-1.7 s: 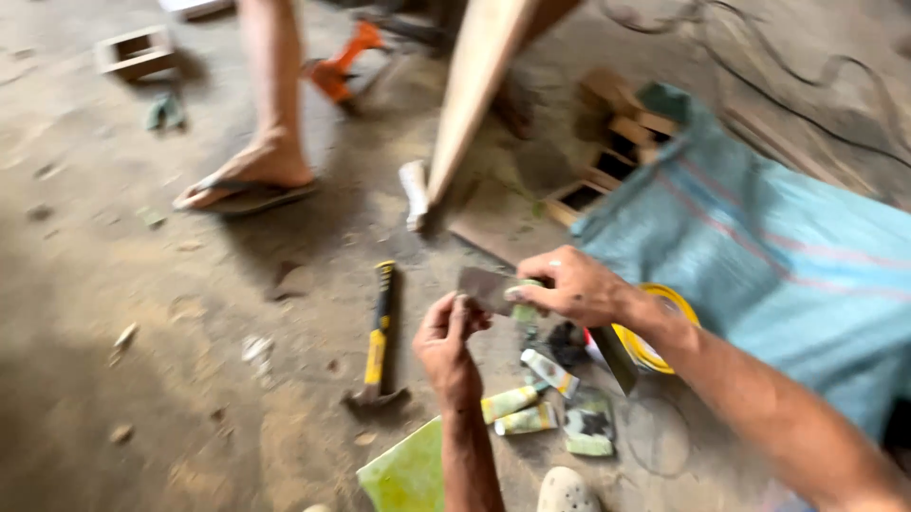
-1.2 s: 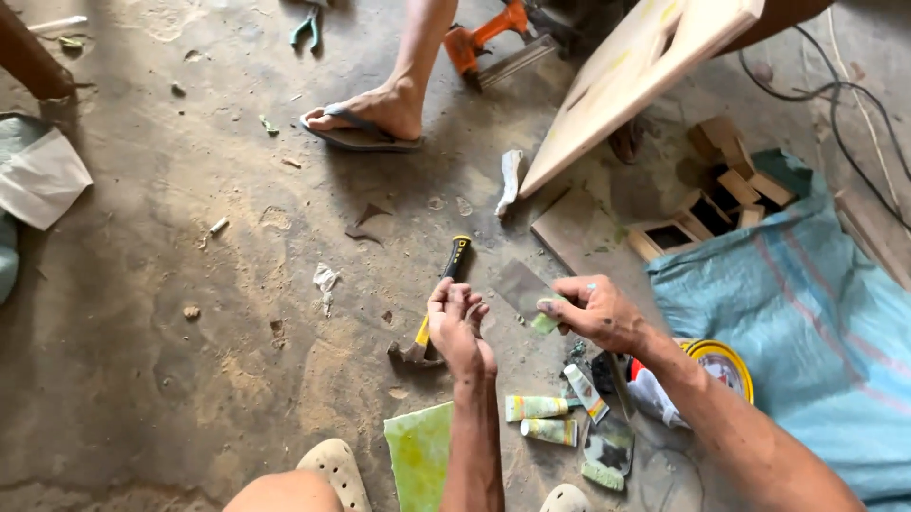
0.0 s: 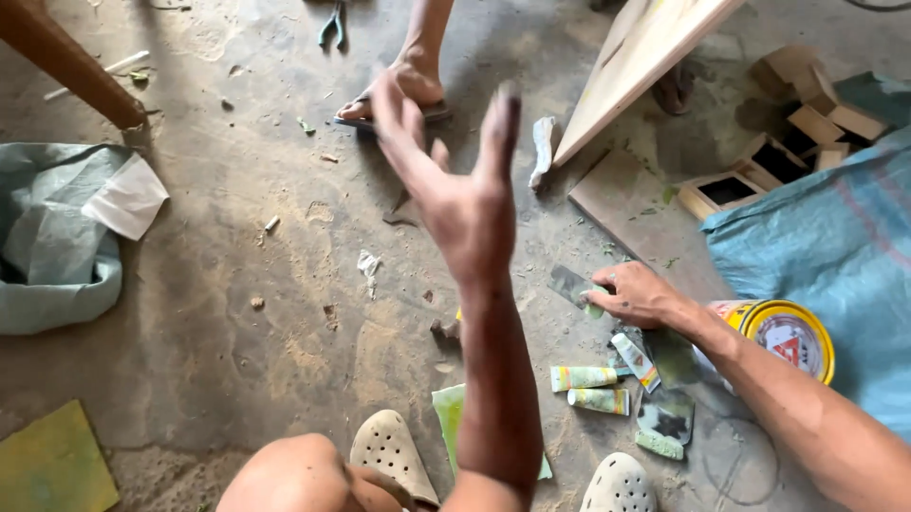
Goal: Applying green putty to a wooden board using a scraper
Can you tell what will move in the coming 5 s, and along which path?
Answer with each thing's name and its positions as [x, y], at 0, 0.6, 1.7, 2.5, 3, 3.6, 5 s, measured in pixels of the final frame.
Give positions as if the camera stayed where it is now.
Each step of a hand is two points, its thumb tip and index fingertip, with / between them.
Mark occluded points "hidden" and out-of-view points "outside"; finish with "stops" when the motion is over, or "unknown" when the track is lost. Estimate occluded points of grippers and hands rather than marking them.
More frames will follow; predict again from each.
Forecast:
narrow metal scraper with green grip: [578, 290] [593, 259] [593, 260] [597, 266] [625, 249] [610, 240] [631, 239]
wide putty-stained metal scraper: [672, 356] [677, 351] [674, 352] [683, 370] [704, 347] [693, 340] [720, 341]
left hand: [511, 105]/[382, 84] [563, 239]/[562, 217] [566, 230]/[572, 236] [507, 228]/[524, 238] [597, 267]/[603, 214] [584, 235]/[579, 225] [607, 195]/[615, 211]
right hand: [589, 295]/[609, 303] [609, 273]/[613, 282] [601, 268]/[608, 284] [602, 278]/[631, 298] [628, 254]/[631, 272] [613, 250]/[638, 267] [633, 251]/[646, 271]

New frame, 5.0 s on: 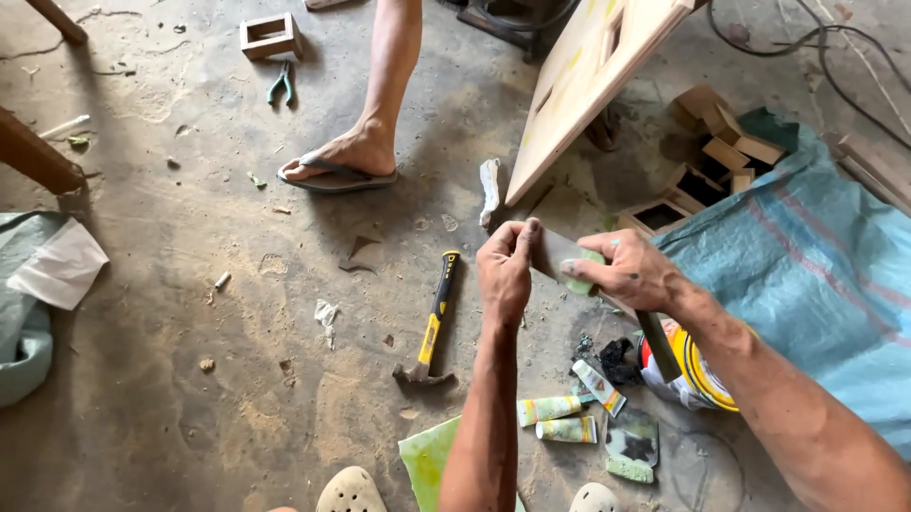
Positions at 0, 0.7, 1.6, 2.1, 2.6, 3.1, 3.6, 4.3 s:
narrow metal scraper with green grip: [564, 260] [545, 263] [595, 219] [560, 245] [579, 236] [588, 259] [569, 257] [578, 267]
wide putty-stained metal scraper: [656, 343] hidden [633, 345] [597, 375] [609, 360] [622, 380] [635, 391] hidden
left hand: [537, 222]/[546, 236] [519, 239]/[526, 234] [552, 253]/[562, 224] [524, 246]/[530, 227] [502, 234]/[494, 228] [503, 221]/[475, 155] [518, 212]/[538, 241] [533, 244]/[515, 199]
right hand: [567, 271]/[582, 288] [551, 276]/[544, 257] [587, 234]/[600, 277] [559, 268]/[567, 300] [572, 263]/[562, 262] [577, 280]/[568, 269] [565, 276]/[573, 306] [583, 283]/[610, 310]

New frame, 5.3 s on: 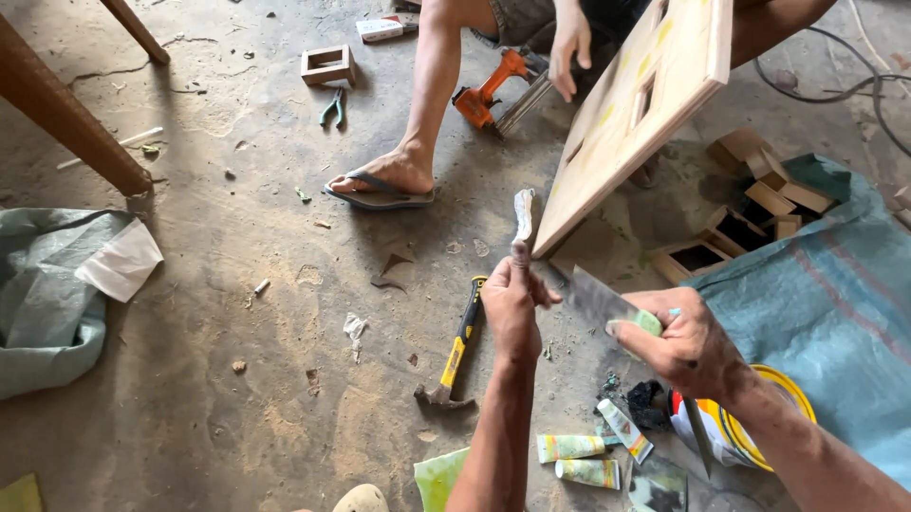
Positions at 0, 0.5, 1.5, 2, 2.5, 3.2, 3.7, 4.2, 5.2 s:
narrow metal scraper with green grip: [608, 306] [602, 307] [595, 265] [523, 287] [546, 348] outside outside outside [755, 406]
wide putty-stained metal scraper: [696, 430] [689, 424] [670, 388] [685, 327] [677, 318] [665, 306] stops
round yellow-rimmed can lid: [764, 417] [764, 417] [764, 417] [764, 417] [764, 417] [784, 395] [764, 404] [680, 380] [494, 327]
left hand: [517, 249]/[542, 273] [534, 250]/[558, 280] [588, 272]/[589, 273] [529, 300]/[516, 278] [535, 348]/[535, 347] [801, 470]/[813, 393] [754, 464]/[798, 396] unknown
right hand: [616, 326]/[641, 354] [610, 318]/[622, 343] [634, 264]/[624, 316] [691, 246]/[687, 277] unknown

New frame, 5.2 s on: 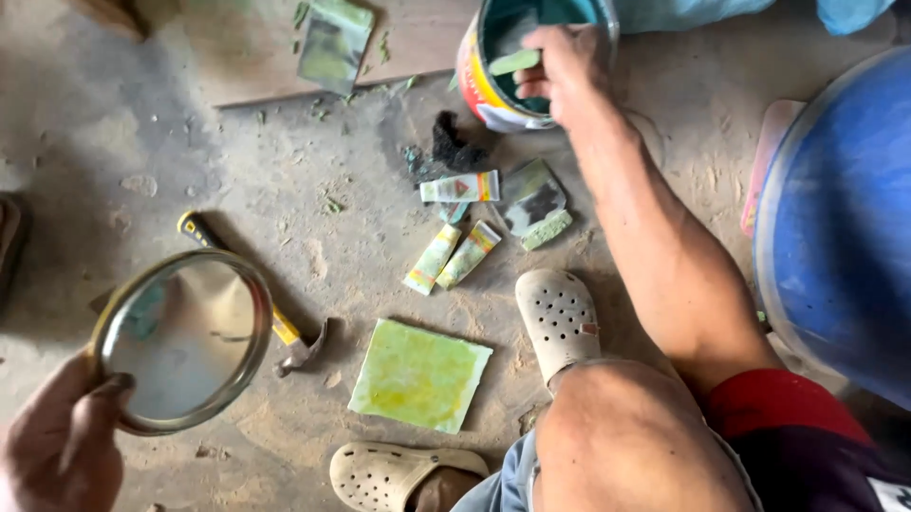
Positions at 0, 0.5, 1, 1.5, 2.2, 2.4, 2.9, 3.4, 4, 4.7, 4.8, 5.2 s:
narrow metal scraper with green grip: [515, 46] [534, 36] [523, 27] [507, 26] [499, 46] [498, 54] [589, 68] [721, 96] [661, 120] [652, 116] [652, 116] [645, 121]
round yellow-rimmed can lid: [182, 341] [160, 372] [165, 374] [169, 366] [178, 363] [178, 359] [325, 105] [536, 54] [544, 8] [535, 37] [537, 38] [519, 19]
left hand: [111, 394]/[125, 355] [95, 431]/[95, 376] [104, 436]/[100, 384] [105, 427]/[103, 378] [112, 413]/[112, 373] [113, 413]/[110, 369] [295, 187]/[293, 125] [517, 131]/[544, 93] [524, 78]/[555, 27] [601, 14]/outside [600, 13]/outside [606, 70]/outside
right hand: [535, 37]/[532, 42] [545, 35]/[541, 37] [523, 21]/[524, 17] [500, 38]/[509, 16] [503, 66]/[505, 32] [514, 68]/[502, 47] [622, 84]/[606, 70] [736, 121]/[738, 104] [677, 147]/[671, 133] [668, 144]/[672, 124] [667, 143]/[667, 123] [654, 149]/[651, 134]

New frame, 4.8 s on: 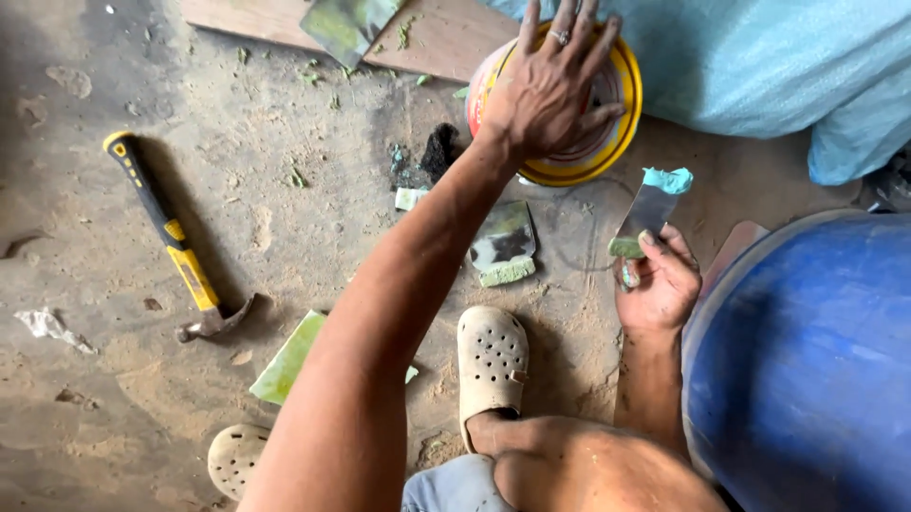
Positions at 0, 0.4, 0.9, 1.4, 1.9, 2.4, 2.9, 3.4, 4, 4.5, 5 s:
narrow metal scraper with green grip: [648, 215] [640, 217] [681, 217] [625, 153] [662, 54] outside outside outside outside [583, 26] [616, 32]
red and yellow putty can: [549, 104] [549, 104] [549, 104] [529, 102] [521, 117] [522, 87] [520, 73] [532, 73] [509, 87] [473, 125] [461, 116]
round yellow-rimmed can lid: [565, 101] [553, 75] [380, 4] [407, 123] [388, 249] [486, 282] [482, 274] [436, 258] [435, 269] [371, 295] [321, 293]
left hand: [633, 104]/[622, 11] [617, 156]/[654, 23] [426, 17]/[432, 18] [503, 32]/outside [442, 116]/[449, 154] [479, 169]/[466, 132] [483, 158]/[441, 114] [488, 136]/[449, 82] [448, 147]/[429, 91] [417, 181]/[401, 114] [371, 164]/[333, 126]
right hand: [653, 244]/[659, 226] [641, 246]/[642, 231] [665, 226]/[668, 223] [610, 161]/[612, 158] [634, 75]/[636, 55] outside outside outside [615, 8]/outside [577, 63]/[577, 46] [600, 66]/[607, 49]

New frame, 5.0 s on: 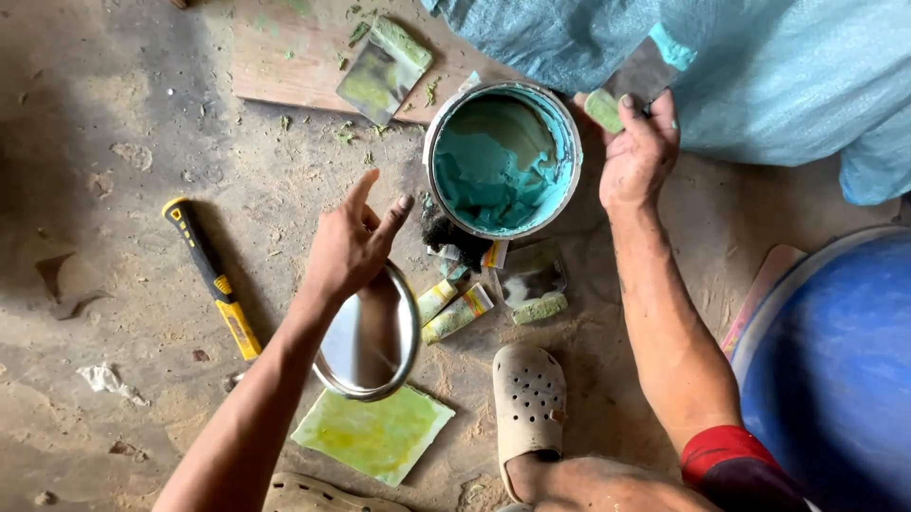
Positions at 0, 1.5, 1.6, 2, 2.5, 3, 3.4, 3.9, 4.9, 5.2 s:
narrow metal scraper with green grip: [638, 80] [602, 134] [633, 189] [616, 232] [584, 261] [565, 254] [565, 255] [568, 266] [480, 307] [536, 262]
round yellow-rimmed can lid: [364, 327] [150, 353] [174, 244] [482, 175] [474, 178] [469, 144] [476, 149] [488, 166] [523, 117] [523, 117]
square green mixing board: [373, 427] [373, 427] [373, 427] [373, 427] [373, 427] [373, 427] [373, 427] [373, 427] [373, 420] [266, 413]
left hand: [412, 205]/[372, 169] [126, 372]/[105, 352] [120, 334]/[86, 275] [485, 252]/[484, 242] [500, 178]/[501, 134] [545, 246]/[552, 151] [553, 191]/[525, 96] [548, 167]/[515, 91] [364, 431]/[340, 376] [289, 388]/[293, 383]
right hand: [623, 109]/[630, 94] [607, 100]/[604, 79] [615, 212]/[621, 182] [604, 252]/[631, 237] [574, 275]/[580, 262] [560, 280]/[564, 265] [565, 282]/[568, 266] [568, 284]/[576, 271] [491, 329]/[482, 306] [542, 281]/[552, 257]

